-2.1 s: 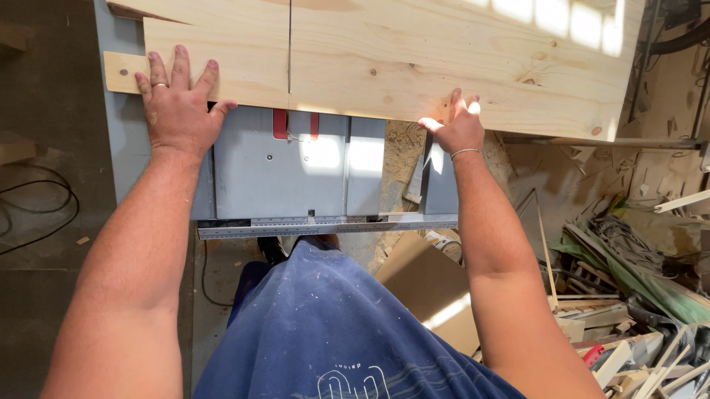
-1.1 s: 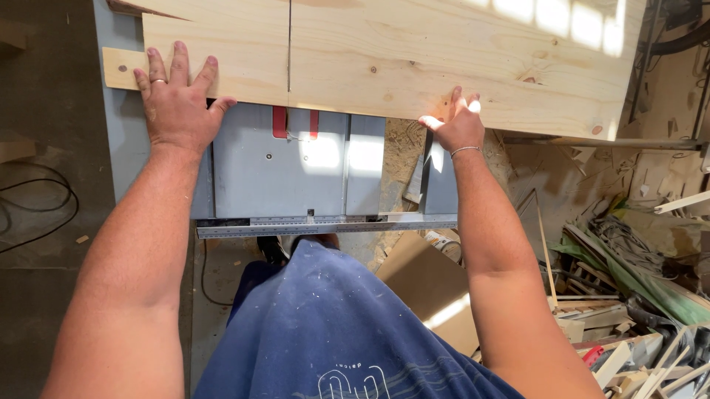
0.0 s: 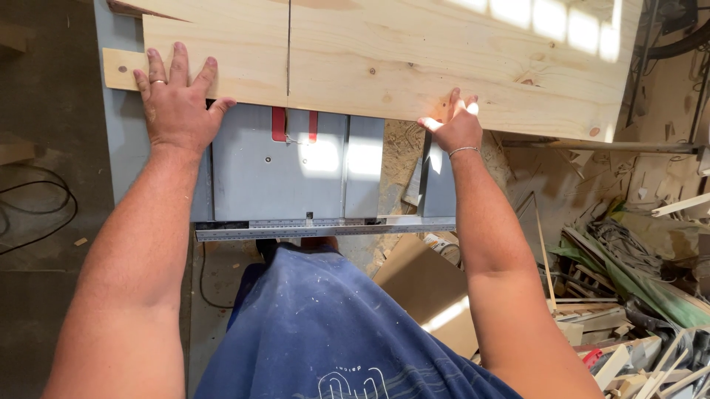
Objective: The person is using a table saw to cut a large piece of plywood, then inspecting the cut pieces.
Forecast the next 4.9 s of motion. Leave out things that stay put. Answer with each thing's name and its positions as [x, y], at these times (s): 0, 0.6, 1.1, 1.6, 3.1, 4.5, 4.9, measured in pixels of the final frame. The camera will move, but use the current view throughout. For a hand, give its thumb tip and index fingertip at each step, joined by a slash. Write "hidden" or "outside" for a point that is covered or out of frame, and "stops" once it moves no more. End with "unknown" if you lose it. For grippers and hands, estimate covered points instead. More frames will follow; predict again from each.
large rectangular pine panel: [459, 58] [458, 57] [458, 55] [457, 55] [458, 50] [458, 45] [462, 40]
small notched pine board: [216, 48] [216, 47] [215, 46] [215, 46] [216, 44] [203, 35] [179, 47]
left hand: [235, 99]/[212, 59] [234, 97]/[211, 57] [235, 95]/[211, 55] [234, 94]/[211, 54] [235, 91]/[213, 53] [214, 81]/[142, 7] [194, 122]/[137, 63]

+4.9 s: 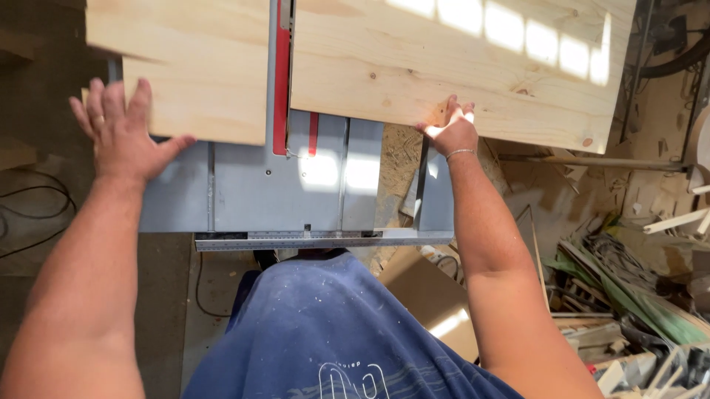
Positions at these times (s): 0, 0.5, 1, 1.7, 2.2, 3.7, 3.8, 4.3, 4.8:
large rectangular pine panel: [457, 60] [467, 51] [465, 30] [468, 19] [465, 13] stops
small notched pine board: [183, 61] [173, 126] stops
left hand: [195, 134]/[141, 76] [188, 247]/[140, 204] [399, 155]/[401, 106] [390, 123]/[385, 79] stops
right hand: [417, 124]/[456, 97] [414, 122]/[456, 95] [415, 122]/[452, 95] [533, 119]/[525, 138] [525, 119]/[519, 144] [518, 122]/[520, 143] [519, 122]/[520, 143] [520, 126]/[520, 140] [522, 129]/[521, 141]

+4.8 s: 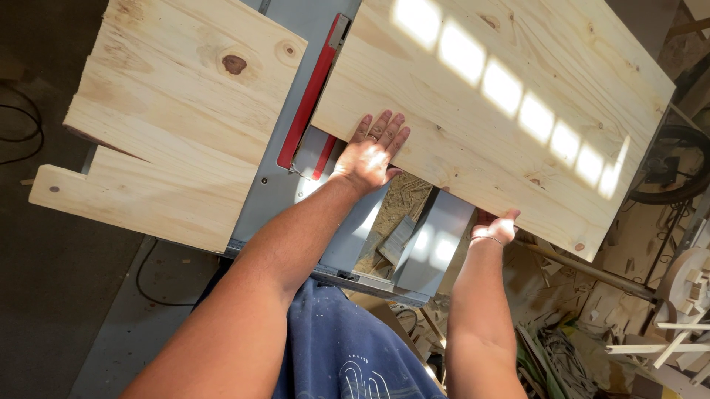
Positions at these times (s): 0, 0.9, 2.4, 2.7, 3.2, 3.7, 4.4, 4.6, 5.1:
large rectangular pine panel: [500, 98] [500, 96] [501, 89] [502, 88] [504, 85] [508, 83] [505, 79] [501, 77] [493, 84]
left hand: [399, 174]/[407, 130] [401, 173]/[409, 128] [403, 160]/[411, 117] [405, 158]/[413, 114] [409, 153]/[416, 110] [415, 146]/[422, 101] [415, 142]/[428, 97] [414, 123]/[429, 96] [428, 119]/[440, 108]
right hand: [517, 220]/[512, 229] [520, 213]/[514, 227] [526, 199]/[522, 223] [526, 197]/[524, 219] [529, 194]/[526, 217] [533, 188]/[529, 213] [540, 185]/[537, 206] [541, 180]/[539, 208] [552, 189]/[553, 204]

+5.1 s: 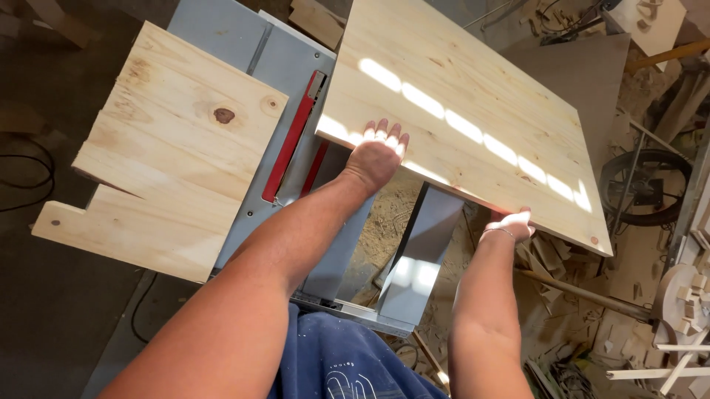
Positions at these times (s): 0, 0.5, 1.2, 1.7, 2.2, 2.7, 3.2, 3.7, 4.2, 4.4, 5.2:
large rectangular pine panel: [461, 117] [467, 147] [446, 219] [445, 223] [432, 229] [442, 232] stops
small notched pine board: [173, 155] [173, 155] [173, 155] [173, 155] [173, 155] [173, 155] [173, 155] [173, 155] [173, 155] [173, 155] [162, 177]
left hand: [397, 149]/[407, 139] [399, 213]/[399, 209] [275, 351]/[306, 333] [265, 340]/[277, 323] [235, 355]/[242, 336] [207, 249]/[205, 235] [203, 243]/[188, 228] [177, 247]/[180, 240] [205, 334]/[210, 317] [236, 326]/[238, 310] [108, 228]/[79, 221]
right hand: [525, 209]/[529, 223] [522, 258]/[528, 274] [464, 355]/[463, 359] [458, 334]/[456, 344] [295, 266]/[325, 235] [290, 267]/[325, 234] [291, 271]/[317, 239] [303, 262]/[327, 233] [291, 269]/[320, 238] stops

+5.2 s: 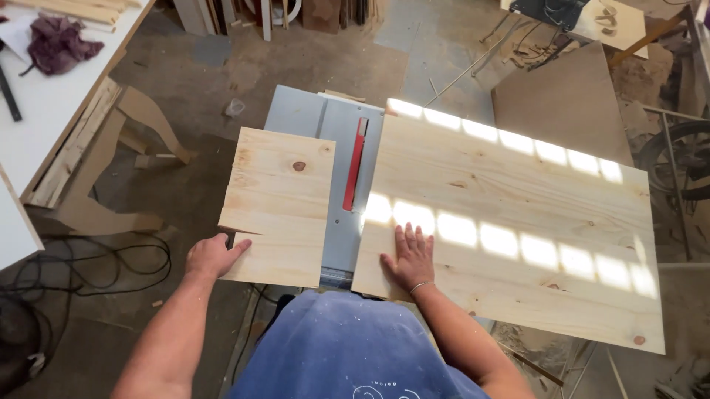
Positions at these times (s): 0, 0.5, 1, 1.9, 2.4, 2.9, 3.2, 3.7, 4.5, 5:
small notched pine board: [275, 207] [269, 210] [263, 204] [174, 158] [244, 231] [251, 231] stops
left hand: [250, 241]/[227, 247] [247, 300]/[249, 254] [228, 266]/[240, 250] [85, 195]/[96, 232] [166, 235]/[163, 249] [212, 240]/[176, 215] [274, 242]/[254, 208] [316, 272]/[312, 233] [174, 203]/[171, 225] [171, 223]/[172, 241]
right hand: [381, 254]/[398, 227] [379, 252]/[400, 228] [380, 251]/[400, 227] [381, 252]/[400, 227] [381, 252]/[401, 229] [386, 254]/[404, 229] [386, 254]/[405, 229] [353, 264]/[362, 233] [325, 286]/[320, 258] [326, 286]/[321, 257]

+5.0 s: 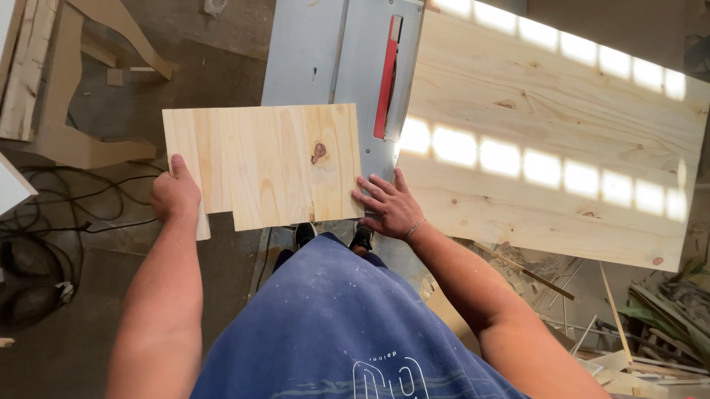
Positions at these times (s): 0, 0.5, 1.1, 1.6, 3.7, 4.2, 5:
large rectangular pine panel: [550, 137] [550, 137] [550, 137] [550, 137] [550, 137] [550, 137] [614, 133]
small notched pine board: [264, 165] [266, 163] [248, 198] outside outside stops
left hand: [177, 157]/[182, 177] [177, 153]/[184, 177] [177, 240]/[194, 237] outside unknown
right hand: [358, 223]/[352, 193] [358, 223]/[350, 192] [375, 193]/[376, 165] [366, 191]/[371, 163] [367, 185]/[403, 160] [377, 183]/[404, 157] [401, 196]/[405, 178]

